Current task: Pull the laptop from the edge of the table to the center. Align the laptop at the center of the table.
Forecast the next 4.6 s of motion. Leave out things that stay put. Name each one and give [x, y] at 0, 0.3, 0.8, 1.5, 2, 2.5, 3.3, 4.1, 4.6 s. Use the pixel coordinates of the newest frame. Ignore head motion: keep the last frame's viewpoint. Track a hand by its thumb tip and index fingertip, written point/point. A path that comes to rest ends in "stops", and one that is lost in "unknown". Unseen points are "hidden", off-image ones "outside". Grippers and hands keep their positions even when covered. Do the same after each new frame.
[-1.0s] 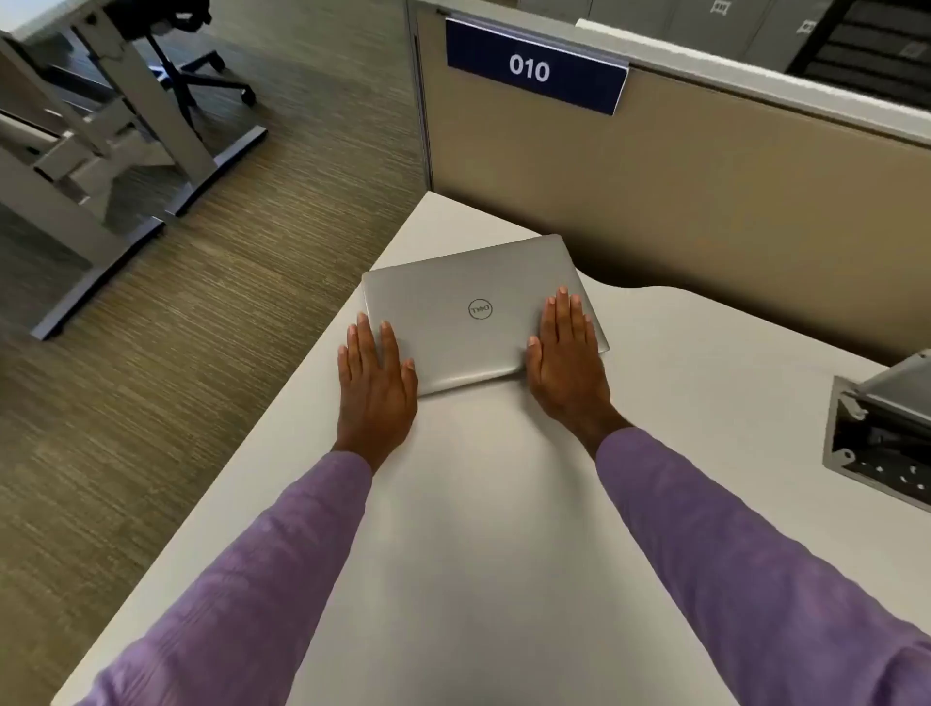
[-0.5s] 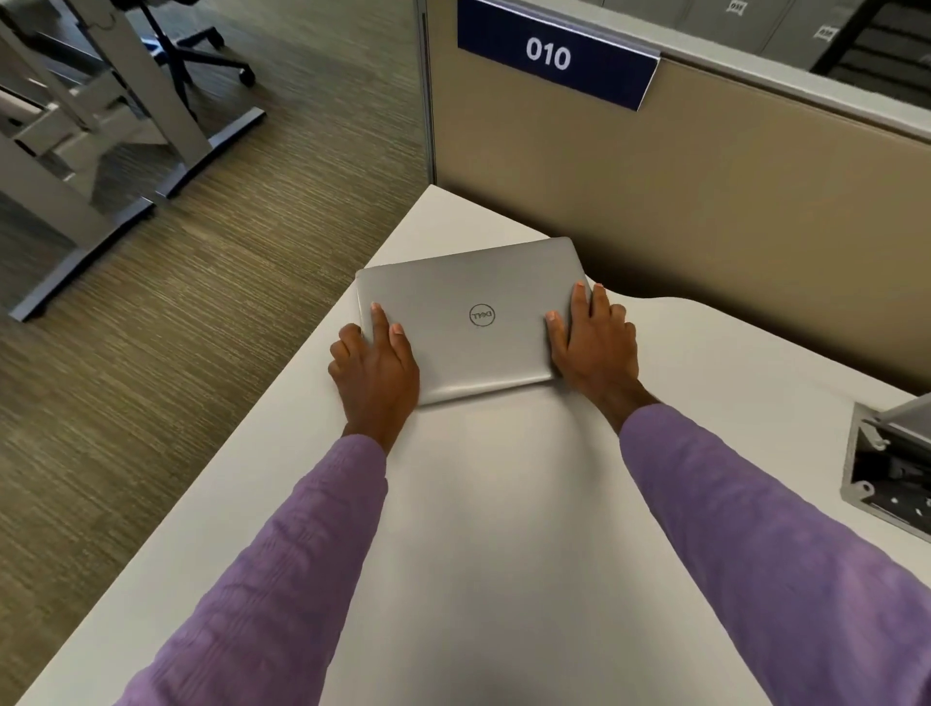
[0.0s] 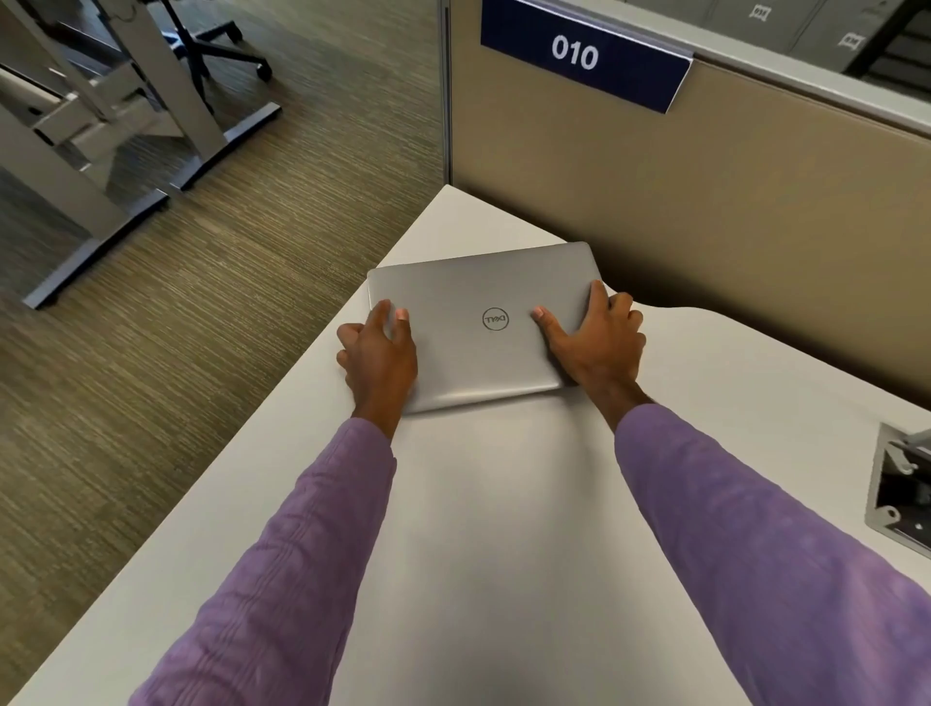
silver Dell laptop: [495, 320] [496, 319] [503, 328] [533, 432] [571, 565] outside outside outside outside
left hand: [398, 312]/[390, 306] [414, 319]/[382, 300] [412, 328]/[377, 298] [412, 427]/[369, 378] [437, 555]/[391, 491] outside/[415, 629] outside/[431, 697] outside/[444, 670] outside/[431, 669]
right hand: [541, 309]/[597, 292] [540, 304]/[597, 287] [556, 314]/[617, 292] [603, 420]/[680, 387] [652, 559]/[743, 511] outside/[786, 663] outside outside outside

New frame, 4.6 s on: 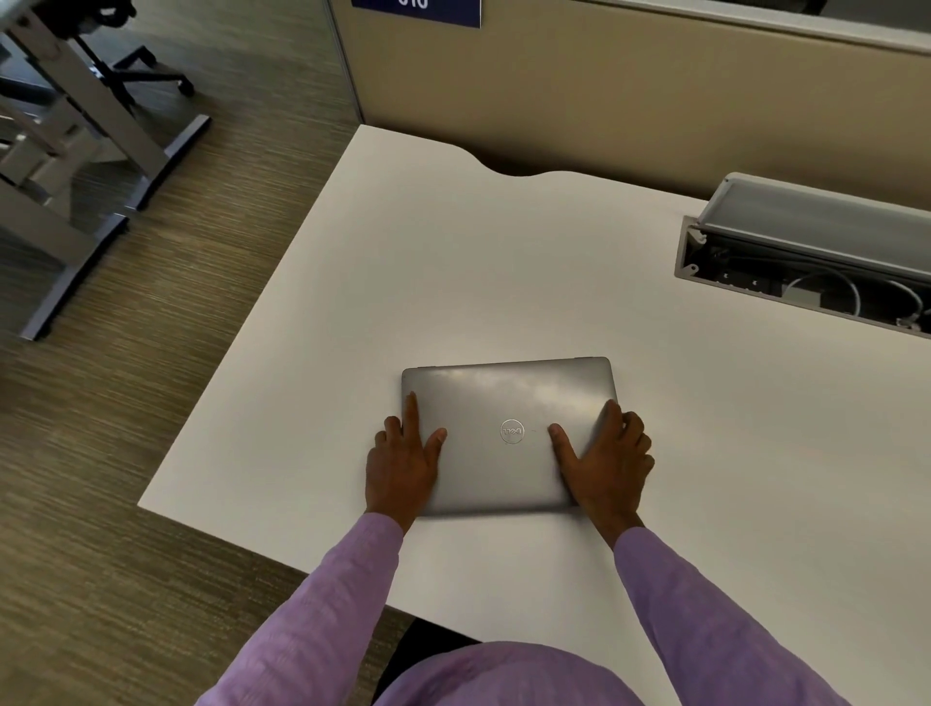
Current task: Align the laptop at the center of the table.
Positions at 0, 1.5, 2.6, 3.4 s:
silver Dell laptop: [512, 432] [532, 437] [554, 443] [555, 442]
left hand: [439, 430]/[405, 396] [480, 417]/[431, 394] [502, 420]/[454, 399] [503, 414]/[452, 371]
right hand: [555, 430]/[611, 416] [564, 446]/[637, 437] [587, 449]/[657, 456] [597, 439]/[681, 430]

